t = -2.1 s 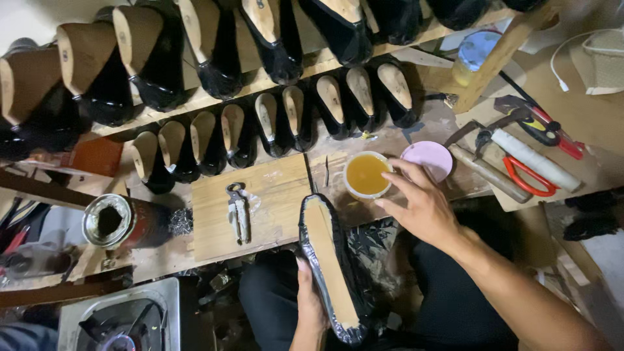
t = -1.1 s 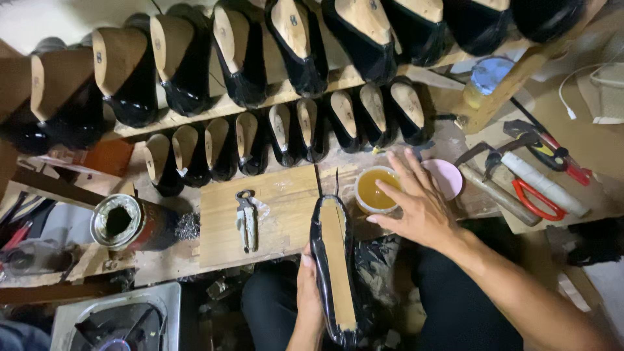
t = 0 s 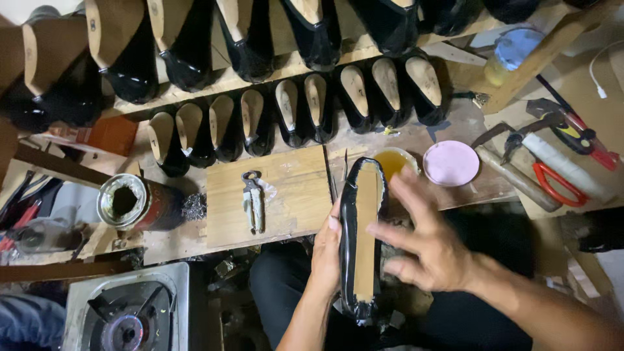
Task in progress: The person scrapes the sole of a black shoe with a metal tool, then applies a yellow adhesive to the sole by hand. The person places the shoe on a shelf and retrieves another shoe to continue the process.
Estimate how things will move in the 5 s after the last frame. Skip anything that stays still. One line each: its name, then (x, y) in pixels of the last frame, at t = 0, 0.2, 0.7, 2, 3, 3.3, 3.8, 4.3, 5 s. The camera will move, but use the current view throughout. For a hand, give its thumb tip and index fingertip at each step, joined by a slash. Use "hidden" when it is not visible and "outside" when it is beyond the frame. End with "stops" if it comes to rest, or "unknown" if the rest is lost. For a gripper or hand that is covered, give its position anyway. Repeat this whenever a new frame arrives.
black shoe on wooden last: (365, 237) (370, 240) (377, 241) (371, 249) (371, 210) (385, 213) (392, 213) (395, 219) (349, 219)
left hand: (333, 218)/(349, 193) (342, 220)/(356, 197) (349, 226)/(362, 201) (337, 234)/(351, 214) (340, 206)/(355, 183) (354, 211)/(362, 187) (359, 205)/(376, 186) (365, 205)/(386, 188) (323, 223)/(329, 188)
right hand: (391, 263)/(373, 227) (377, 278)/(357, 235) (385, 305)/(365, 289) (385, 265)/(374, 251) (391, 312)/(368, 279) (392, 273)/(373, 245) (395, 309)/(375, 290) (393, 318)/(376, 299) (405, 217)/(404, 199)

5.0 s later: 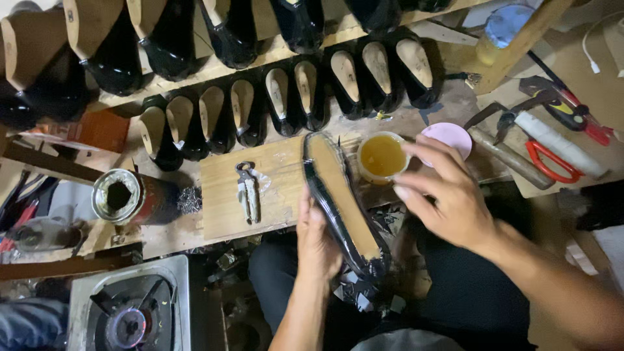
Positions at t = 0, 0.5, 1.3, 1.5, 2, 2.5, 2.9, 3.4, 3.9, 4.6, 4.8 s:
black shoe on wooden last: (343, 205) (340, 239) (370, 251) (373, 250) (376, 250) (373, 247) (377, 249) (378, 253) (338, 230) (323, 249) (324, 241)
left hand: (316, 209)/(323, 175) (300, 219)/(330, 199) (343, 240)/(356, 199) (346, 242)/(357, 198) (352, 241)/(360, 200) (349, 233)/(359, 195) (356, 245)/(362, 201) (363, 260)/(366, 210) (285, 227)/(310, 196) (272, 251)/(310, 223) (284, 249)/(309, 217)
right hand: (399, 200)/(397, 183) (380, 183)/(387, 149) (373, 229)/(361, 197) (377, 238)/(362, 218) (384, 237)/(368, 220) (374, 259)/(361, 250) (380, 236)/(368, 224) (388, 223)/(377, 207) (405, 237)/(382, 212) (384, 183)/(383, 133) (381, 177)/(387, 129)

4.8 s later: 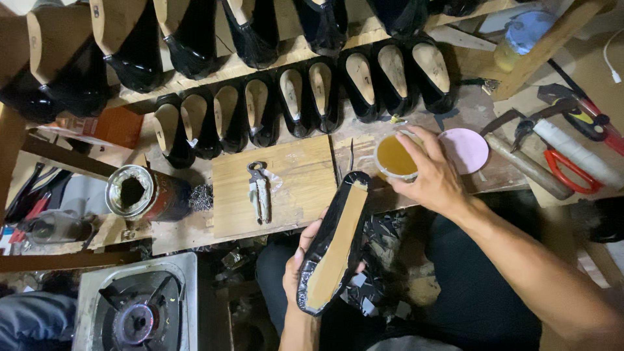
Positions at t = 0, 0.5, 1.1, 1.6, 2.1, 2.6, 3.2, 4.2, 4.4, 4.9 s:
black shoe on wooden last: (334, 244) (340, 217) (354, 203) (364, 204) (365, 206) (367, 213) (366, 219) (360, 216) (360, 216) (338, 224)
plastic tub of yellow adhesive: (399, 157) (411, 150) stops
left hand: (295, 251)/(320, 219) (305, 222)/(322, 195) (327, 208)/(335, 180) (339, 210)/(345, 183) (339, 207)/(347, 182) (341, 207)/(350, 187) (337, 208)/(354, 196) (334, 221)/(340, 192) (336, 231)/(342, 195) (312, 232)/(318, 210)
right hand: (393, 181)/(401, 133) (402, 183)/(415, 144) (412, 204)/(411, 202) (374, 273)/(356, 239) (373, 272)/(358, 253) (375, 279)/(355, 258) (369, 284)/(349, 266) (374, 299)/(359, 279) (379, 292)/(363, 271) (402, 193)/(405, 174)

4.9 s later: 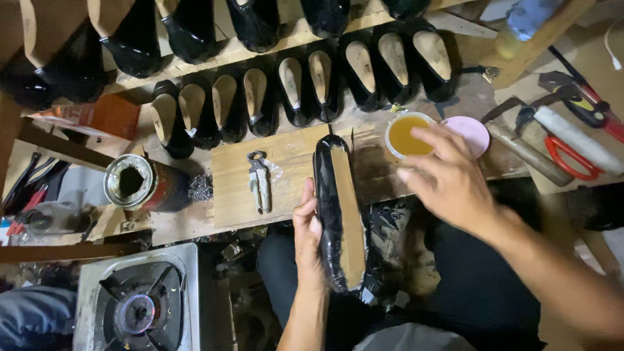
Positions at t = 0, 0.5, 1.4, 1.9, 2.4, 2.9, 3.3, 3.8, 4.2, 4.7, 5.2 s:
black shoe on wooden last: (339, 213) (351, 231) (371, 229) (362, 219) (363, 225) (370, 237) (376, 252) (374, 256) (375, 256) (366, 255) (355, 260)
left hand: (314, 221)/(319, 199) (323, 231)/(330, 200) (341, 236)/(349, 198) (345, 224)/(339, 194) (345, 231)/(338, 200) (350, 245)/(349, 210) (353, 255)/(362, 222) (354, 256)/(360, 224) (356, 259)/(361, 226) (346, 256)/(352, 225) (326, 259)/(345, 230)
right hand: (403, 181)/(405, 162) (418, 167)/(428, 165) (383, 260)/(370, 230) (380, 279)/(366, 255) (382, 284)/(368, 264) (388, 264)/(375, 246) (394, 232)/(382, 217) (397, 224)/(385, 210) (395, 219)/(387, 202) (400, 204)/(395, 187) (414, 164)/(423, 154)

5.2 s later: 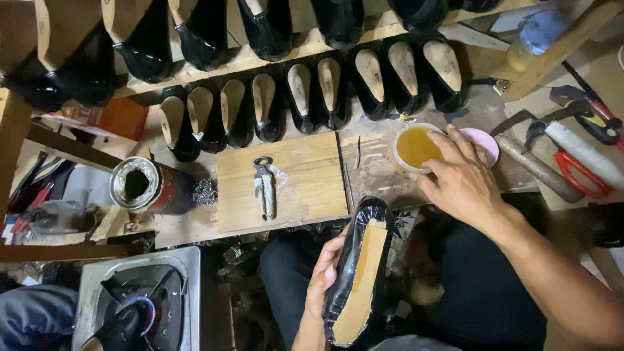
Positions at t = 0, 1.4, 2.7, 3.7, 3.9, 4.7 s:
black shoe on wooden last: (359, 271) (370, 268) (364, 264) (366, 250) (369, 236) (370, 222)
left hand: (329, 269)/(350, 240) (349, 271)/(358, 238) (336, 255)/(354, 229) (339, 243)/(355, 216) (342, 229)/(354, 203) (347, 211)/(352, 187)
right hand: (420, 175)/(430, 165) (391, 235)/(381, 216) (390, 262)/(377, 237) (423, 213)/(401, 208) (393, 261)/(376, 246) (389, 267)/(374, 240)

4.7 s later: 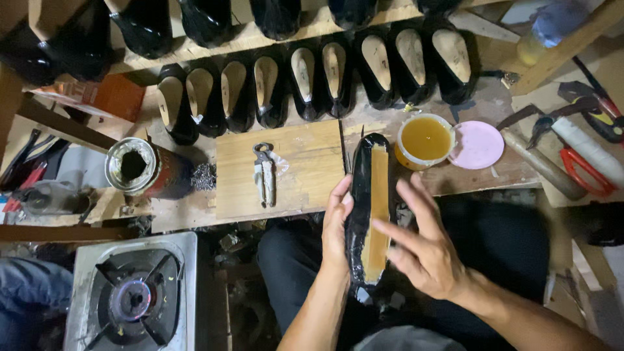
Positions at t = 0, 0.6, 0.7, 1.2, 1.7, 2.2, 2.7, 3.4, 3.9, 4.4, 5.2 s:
black shoe on wooden last: (371, 213) (367, 203) (369, 209) (364, 226) (424, 171) (514, 54) (510, 51) (513, 37) stops
black shoe on wooden last: (452, 64) (452, 64) (452, 64) (452, 64) (452, 64) (452, 64) (452, 64) (452, 64) (452, 64) (452, 64) (506, 102)
left hand: (347, 201)/(353, 177) (339, 195)/(345, 172) (340, 196)/(348, 173) (313, 202)/(366, 209) (315, 189)/(352, 182) (316, 197)/(328, 189) (317, 200)/(328, 193) (318, 201)/(329, 193) (320, 205)/(330, 196) (320, 205)/(331, 196) (328, 205)/(337, 191)
right hand: (388, 258)/(374, 231) (379, 291)/(368, 262) (381, 288)/(369, 260) (434, 246)/(433, 175) (457, 219)/(479, 162) (499, 90)/(560, 65) (493, 74)/(539, 67) (471, 94)/(500, 53) (489, 96)/(471, 61) (450, 75)/(475, 38) (538, 134)/(556, 105)

